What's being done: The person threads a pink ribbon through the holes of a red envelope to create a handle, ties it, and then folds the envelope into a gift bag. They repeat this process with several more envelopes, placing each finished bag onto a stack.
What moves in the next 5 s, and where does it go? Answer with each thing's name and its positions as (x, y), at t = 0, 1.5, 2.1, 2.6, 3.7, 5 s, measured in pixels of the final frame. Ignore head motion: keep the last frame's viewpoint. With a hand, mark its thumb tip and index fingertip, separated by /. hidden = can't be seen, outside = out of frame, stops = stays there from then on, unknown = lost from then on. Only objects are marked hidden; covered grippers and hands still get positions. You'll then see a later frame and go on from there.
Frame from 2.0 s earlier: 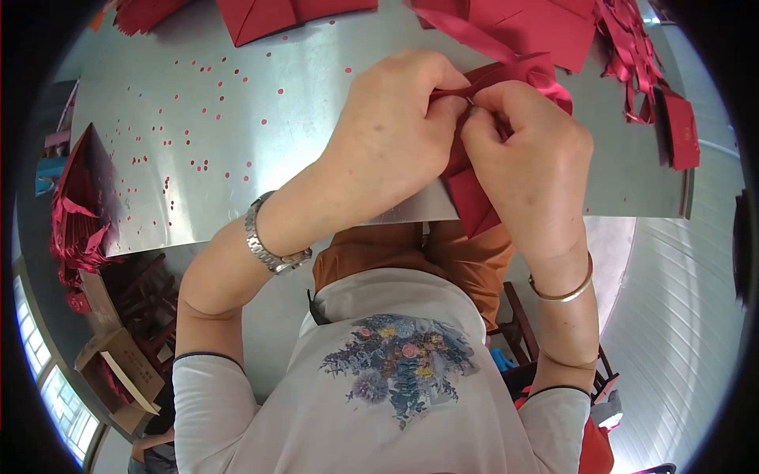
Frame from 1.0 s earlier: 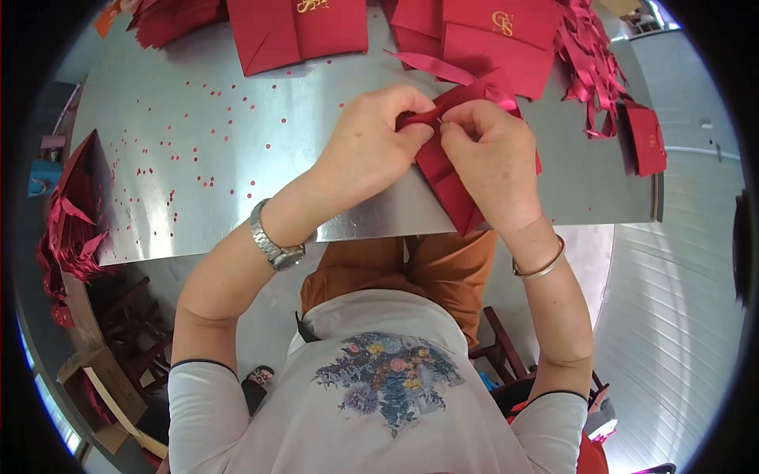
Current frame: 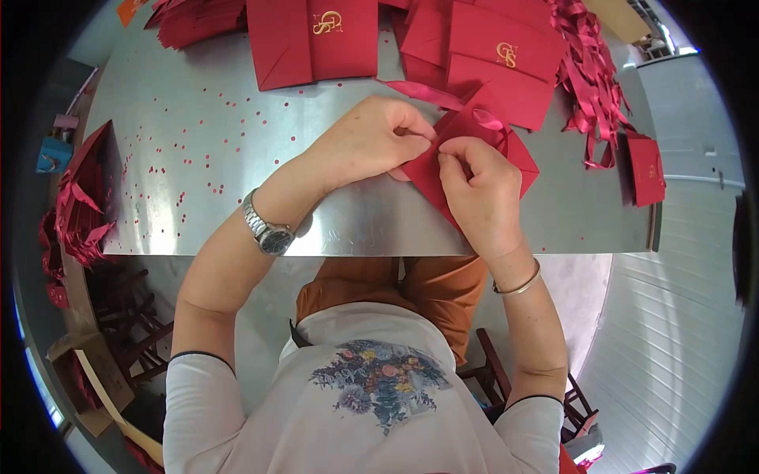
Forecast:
red paper gift bag with gold logo: (470, 148) (461, 147) (447, 151) (447, 152) (503, 178) (444, 176)
pink satin ribbon: (485, 118) (438, 127) (410, 133) (407, 136) (424, 90) (382, 137)
left hand: (423, 140)/(434, 143) (388, 97)/(393, 87) (334, 83)/(352, 52) (332, 122)/(330, 123) (418, 252)/(479, 244) (430, 242)/(436, 203)
right hand: (446, 156)/(446, 152) (456, 210)/(489, 163) (457, 211)/(482, 165) (458, 212)/(464, 174) (570, 200)/(559, 188) (607, 180)/(608, 173)

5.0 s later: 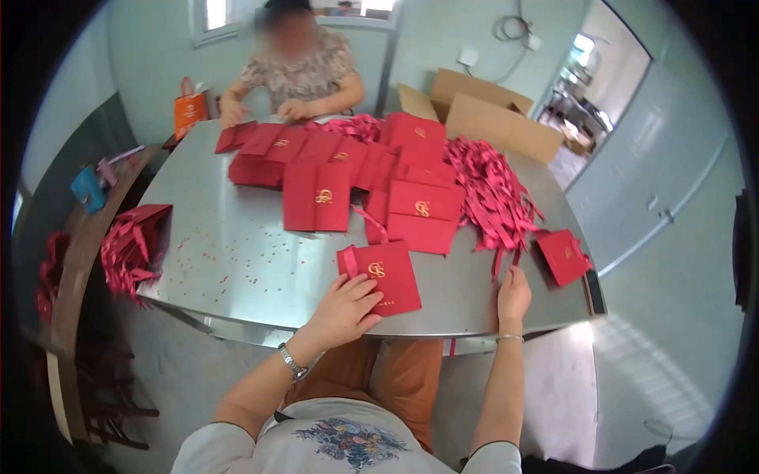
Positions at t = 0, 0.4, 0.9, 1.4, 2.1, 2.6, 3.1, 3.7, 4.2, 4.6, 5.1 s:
pink satin ribbon: (350, 260) (347, 263) (347, 264) (354, 271) (356, 271) (356, 269) (355, 269) (350, 264) (347, 261) (373, 233) (377, 229)
pink satin ribbon: hidden hidden hidden hidden hidden hidden hidden hidden (512, 257) (454, 300) (456, 305)
left hand: (377, 319)/(378, 295) (377, 320)/(378, 297) (377, 315)/(377, 297) (380, 315)/(380, 294) (377, 309)/(376, 289) (375, 308)/(375, 287) (374, 309)/(375, 288) (376, 311)/(376, 290) (350, 314)/(361, 299) (358, 241)/(355, 230) (383, 263)/(385, 257)
right hand: (510, 271)/(512, 267) (508, 273)/(509, 271) (507, 271)/(509, 268) (507, 271)/(507, 268) (507, 273)/(506, 271) (507, 275)/(505, 272) (507, 274)/(505, 272) (509, 273)/(511, 267) (505, 274)/(506, 268) (379, 310)/(379, 303) (379, 304)/(380, 298)

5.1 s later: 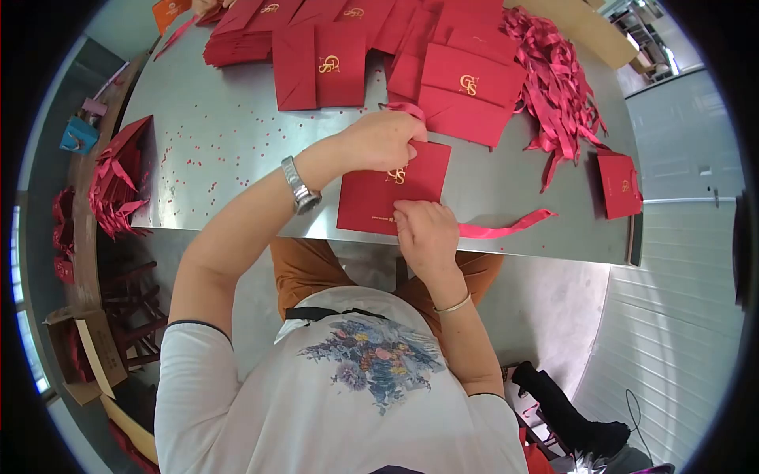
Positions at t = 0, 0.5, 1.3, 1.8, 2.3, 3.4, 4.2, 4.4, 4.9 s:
red paper gift bag with gold logo: (395, 187) (395, 207) stops
pink satin ribbon: (403, 109) (383, 126) (372, 127) stops
pink satin ribbon: (498, 230) (492, 235) (485, 233) (484, 240) stops
left hand: (409, 156)/(413, 146) (406, 165)/(411, 159) (403, 169)/(407, 161) stops
right hand: (400, 212)/(402, 204) (421, 175)/(424, 173) (415, 170)/(419, 169) (416, 175)/(419, 176) (420, 175)/(424, 175) (416, 173)/(421, 175) stops

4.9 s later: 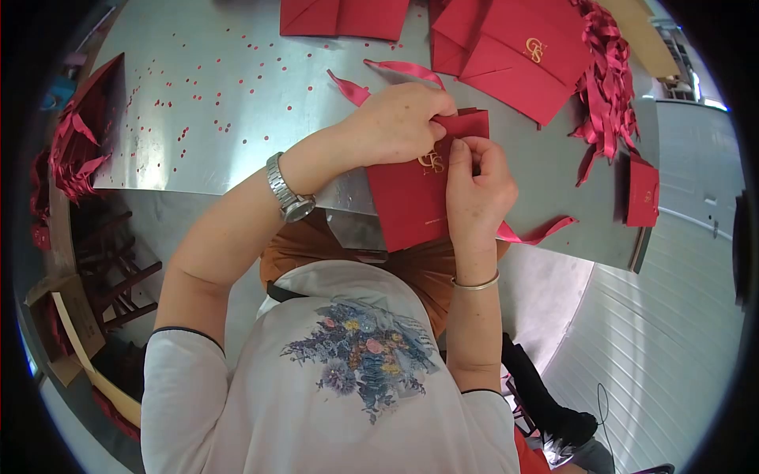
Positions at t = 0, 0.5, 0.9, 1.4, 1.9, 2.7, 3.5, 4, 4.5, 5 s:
pink satin ribbon: (528, 238) (526, 238) (530, 238) (533, 234) (525, 228) (515, 224) (519, 236) (512, 232) (515, 238) (463, 149)
right hand: (457, 143)/(462, 147) (458, 142)/(464, 146) (462, 144)/(467, 149) (461, 142)/(466, 147) (459, 143)/(464, 145) (452, 126)/(458, 135) (453, 137)/(458, 139) (447, 133)/(452, 137) (450, 138)/(453, 142) (465, 155)/(470, 153)

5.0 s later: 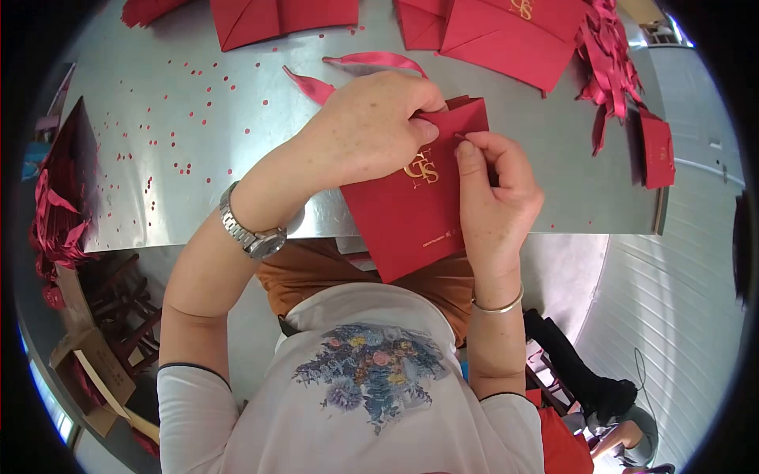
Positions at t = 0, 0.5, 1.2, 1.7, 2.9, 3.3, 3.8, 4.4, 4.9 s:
red paper gift bag with gold logo: (417, 191) (414, 190) (415, 190) (413, 192) (413, 195) (418, 190) (417, 194) (415, 200) (417, 209)
pink satin ribbon: (379, 59) (373, 59) (370, 59) (372, 57) (366, 61) (372, 58) (374, 58) (264, 107) (373, 43)
pink satin ribbon: (461, 137) (446, 129) (446, 126) hidden hidden hidden hidden (461, 152) (450, 147)
left hand: (421, 126)/(423, 111) (418, 125)/(420, 115) (419, 125)/(423, 109) (414, 129)/(421, 112) (414, 123)/(428, 114) (412, 119)/(428, 105) (415, 127)/(430, 112) (420, 104)/(440, 102) (419, 124)/(430, 119)
right hand: (464, 144)/(470, 140) (451, 133)/(457, 133) (454, 130)/(458, 131) (446, 128)/(450, 132) (441, 129)/(450, 138) (452, 125)/(463, 134) (445, 123)/(451, 122) (442, 147)/(466, 114) (446, 157)/(472, 116)

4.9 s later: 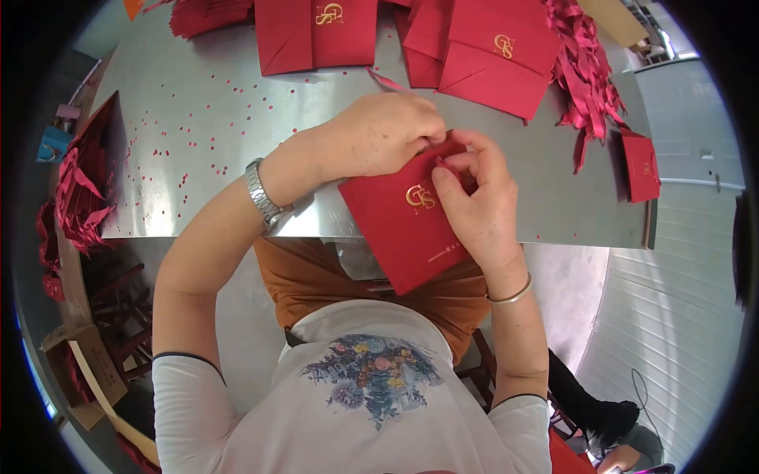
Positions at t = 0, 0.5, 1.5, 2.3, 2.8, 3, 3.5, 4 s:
red paper gift bag with gold logo: (417, 213) (422, 218) (441, 168) (430, 180) (418, 184) (414, 185) stops
pink satin ribbon: (387, 82) (389, 99) (427, 66) (417, 70) (409, 68) (406, 68) (407, 69) (400, 69)
pink satin ribbon: (444, 164) (430, 166) (485, 148) (443, 171) (421, 174) (432, 139) (448, 140) (442, 134)
left hand: (420, 146)/(429, 142) (311, 92)/(315, 85) (387, 129)/(379, 120) (389, 139)/(391, 121) (384, 147)/(392, 131) (381, 153)/(391, 135) (379, 155)/(381, 142) (378, 154)/(380, 140)
right hand: (441, 172)/(460, 139) (432, 186)/(441, 146) (532, 236)/(530, 209) (460, 155)/(447, 141) (420, 159)/(420, 151) (413, 164)/(417, 157) (407, 165)/(412, 160) (404, 151)/(412, 151)

